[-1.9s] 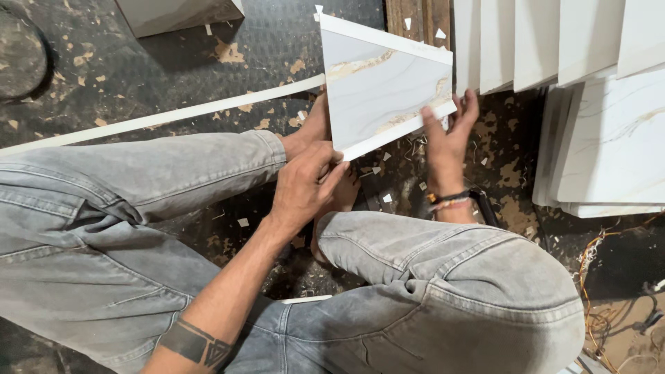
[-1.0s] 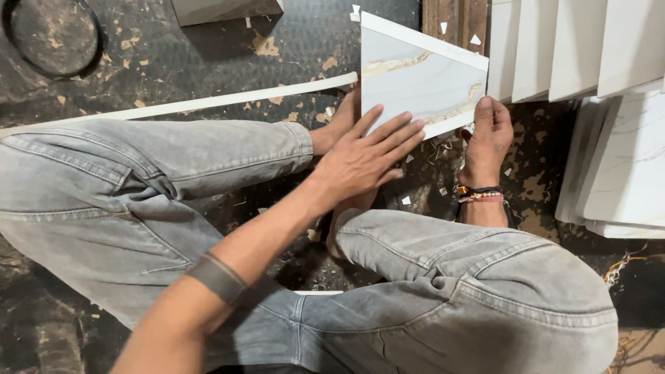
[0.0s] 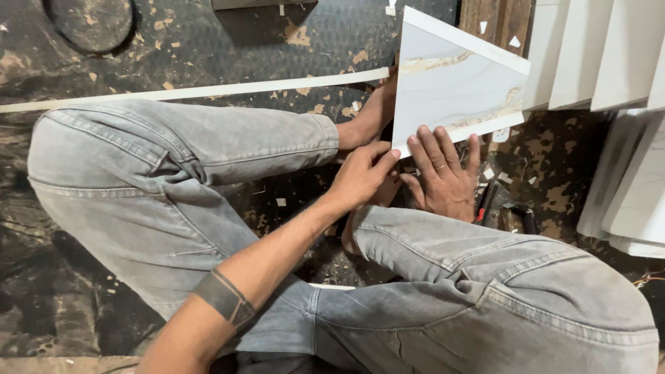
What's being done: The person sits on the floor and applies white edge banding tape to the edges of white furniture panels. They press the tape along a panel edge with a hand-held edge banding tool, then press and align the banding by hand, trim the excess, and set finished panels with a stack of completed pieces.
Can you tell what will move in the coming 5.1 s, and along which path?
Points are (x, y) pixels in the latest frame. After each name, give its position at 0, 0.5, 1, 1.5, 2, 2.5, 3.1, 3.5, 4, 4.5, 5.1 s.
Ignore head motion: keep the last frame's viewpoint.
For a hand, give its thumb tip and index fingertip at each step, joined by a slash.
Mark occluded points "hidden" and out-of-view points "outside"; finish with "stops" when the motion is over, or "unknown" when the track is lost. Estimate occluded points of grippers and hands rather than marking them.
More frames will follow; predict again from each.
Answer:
white marble-patterned tapered box: (454, 81) (455, 80) (453, 82) (455, 85) (450, 85) (446, 82) (447, 79) (443, 83) (458, 91) (452, 96) (447, 85)
left hand: (398, 151)/(399, 154) (402, 155)/(397, 140) (397, 162)/(397, 143) (397, 163)/(397, 146) (401, 163)/(393, 122) (410, 160)/(399, 106) (406, 140)/(414, 104) (405, 158)/(409, 107) (400, 164)/(409, 139) (389, 157)/(410, 134) (381, 178)/(404, 145)
right hand: (407, 172)/(416, 138) (435, 164)/(459, 126) (410, 155)/(410, 143) (409, 154)/(406, 145) (408, 156)/(411, 148) (413, 156)/(412, 151) (416, 151)/(415, 151) (413, 153)/(413, 148) (466, 156)/(472, 126) (486, 148)/(494, 112) (523, 113)/(513, 113)

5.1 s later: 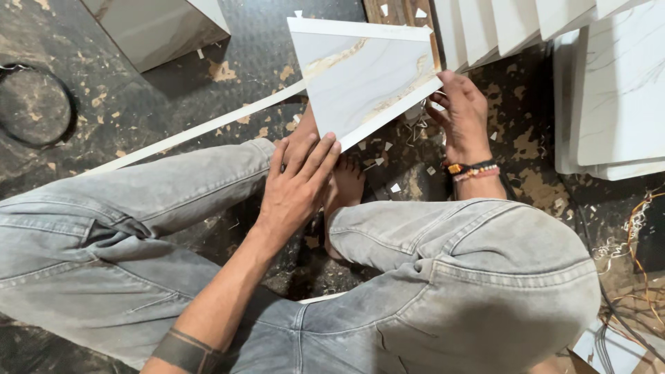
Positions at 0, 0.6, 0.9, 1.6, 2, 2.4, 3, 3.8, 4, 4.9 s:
white marble-patterned tapered box: (362, 75) (362, 77) (362, 78) (368, 79) (370, 65) (381, 107) (373, 93) (357, 93) (359, 91) (369, 92)
long white edge banding strip: (197, 131) (197, 131) (197, 131) (197, 131) (197, 131) (197, 131) (128, 150) (93, 55) (99, 58) (128, 74)
left hand: (329, 180)/(336, 143) (328, 178)/(336, 143) (330, 179)/(336, 143) (337, 164)/(318, 134) (324, 119)/(325, 109) (323, 89)/(329, 89) (288, 85)/(282, 77) outside outside (313, 47)/(321, 28)
right hand: (445, 78)/(440, 79) (445, 76)/(440, 79) (438, 80)/(442, 79) (444, 105)/(450, 91) (428, 87)/(430, 67) (440, 79)/(439, 74) (431, 73)/(432, 69) (428, 72)/(421, 76) (432, 84)/(441, 72) (436, 53)/(441, 40)

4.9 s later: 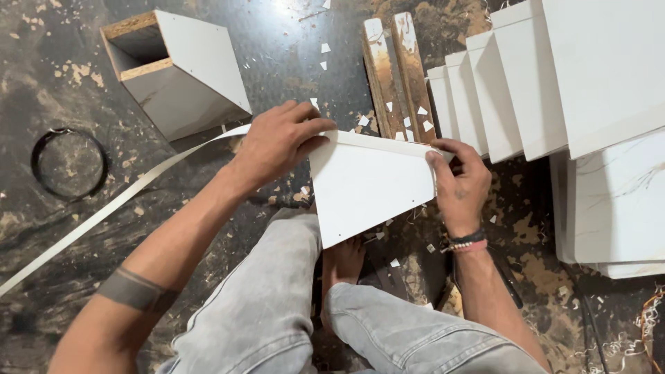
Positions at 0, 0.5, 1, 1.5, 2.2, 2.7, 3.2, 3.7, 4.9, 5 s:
white marble-patterned tapered box: (369, 184) (367, 183) (367, 190) (371, 188) (373, 187) (368, 190) (366, 188) (350, 187) (353, 180) (353, 181)
long white edge banding strip: (156, 171) (167, 147) (198, 145) (212, 145) (185, 149) (185, 148) (178, 150) (163, 153) (165, 149) (167, 148)
metal iron with black handle: (483, 280) (483, 280) (483, 280) (483, 280) (479, 260) (436, 197) (418, 169) (384, 149) (410, 156) (405, 152)
left hand: (321, 145)/(329, 129) (323, 143)/(328, 126) (394, 154)/(396, 143) (394, 152)/(398, 142) (397, 151)/(398, 144) (402, 150)/(405, 139) (383, 144)/(384, 136) (340, 142)/(342, 131) (314, 137)/(309, 129) (315, 135)/(311, 130)
right hand: (432, 154)/(437, 143) (420, 150)/(424, 139) (424, 150)/(425, 139) (479, 209)/(480, 202) (507, 248)/(504, 235) (457, 161)/(472, 163) (440, 133)/(459, 141) (400, 109)/(413, 112) (428, 119)/(442, 116) (423, 117)/(435, 115)

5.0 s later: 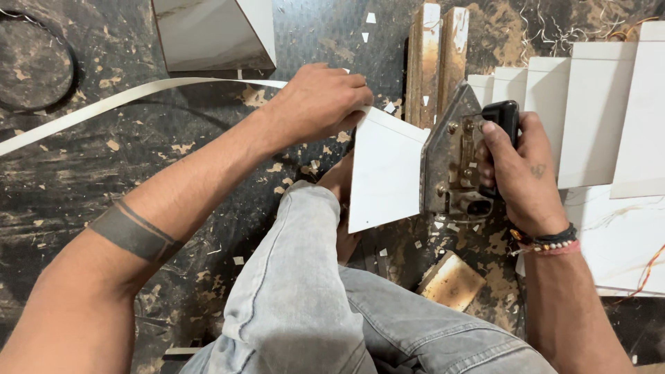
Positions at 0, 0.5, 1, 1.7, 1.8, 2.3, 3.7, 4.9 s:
white marble-patterned tapered box: (389, 169) (388, 179) (388, 179) (388, 179) (388, 179) (388, 179) (404, 175) (400, 176)
long white edge banding strip: (182, 81) (159, 84) (140, 91) (127, 110) (126, 130) (122, 100) stops
metal iron with black handle: (463, 156) (420, 132) (392, 118) (391, 119) (392, 118) (391, 116) (476, 260) (455, 274)
left hand: (359, 112)/(355, 105) (362, 113)/(361, 102) (356, 101)/(350, 100) (370, 96)/(370, 71) (367, 99)/(373, 75) (290, 148)/(298, 130) (382, 127)/(387, 112) (376, 123)/(378, 113)
right hand: (487, 125)/(495, 126) (439, 92)/(448, 90) (414, 75)/(429, 75) (406, 73)/(431, 61) (406, 74)/(431, 58) (404, 72)/(425, 60) (485, 254)/(488, 246) (455, 149)/(458, 140)

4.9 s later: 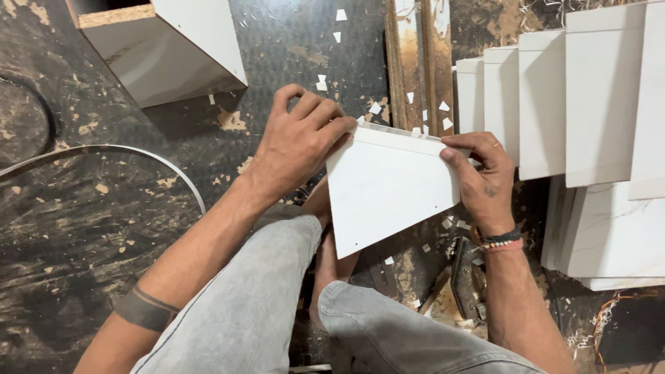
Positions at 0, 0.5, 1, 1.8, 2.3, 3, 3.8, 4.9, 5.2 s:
white marble-patterned tapered box: (387, 187) (377, 184) (373, 183) (375, 186) (386, 178) (375, 187) (384, 185) stops
left hand: (347, 137)/(348, 126) (334, 138)/(333, 117) (335, 138)/(336, 119) (334, 145)/(335, 118) (332, 134)/(337, 120) (332, 133)/(331, 126) (380, 97)/(364, 67) (368, 100)/(351, 110) (367, 100)/(350, 112)
right hand: (444, 150)/(447, 140) (386, 148)/(387, 127) (377, 142)/(380, 129) (360, 136)/(365, 127) (458, 129)/(445, 125) (391, 99)/(395, 109) (431, 88)/(418, 106) (484, 114)/(453, 122) (461, 149)/(461, 151)

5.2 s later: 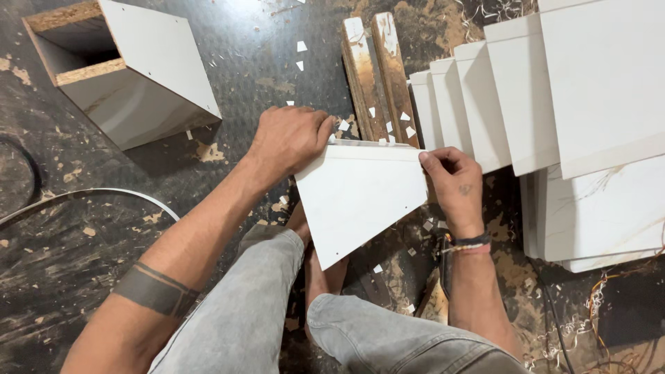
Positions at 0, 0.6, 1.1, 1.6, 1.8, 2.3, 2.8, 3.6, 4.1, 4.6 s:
white marble-patterned tapered box: (356, 197) (357, 198) (354, 196) (353, 196) (357, 192) (359, 192) (365, 218) (356, 227) (355, 224) (348, 221)
small white banding offcut: hidden (427, 156) (426, 140) (373, 112) (384, 119) (387, 116) (440, 155) (446, 220) (443, 219) (435, 224)
left hand: (329, 119)/(317, 132) (329, 118)/(318, 131) (329, 119)/(319, 130) (329, 120)/(318, 131) (325, 116)/(313, 133) (290, 145)/(303, 134) (314, 224)/(311, 174) (287, 271)/(302, 240) (287, 265)/(298, 243) (281, 271)/(293, 240)
right hand: (421, 153)/(423, 155) (427, 156)/(422, 157) (427, 145)/(432, 135) (379, 108)/(383, 110) (390, 108)/(388, 118) (397, 108)/(391, 114) (467, 169)/(443, 156) (454, 233)/(447, 221) (450, 233)/(444, 222) (436, 229)/(437, 225)

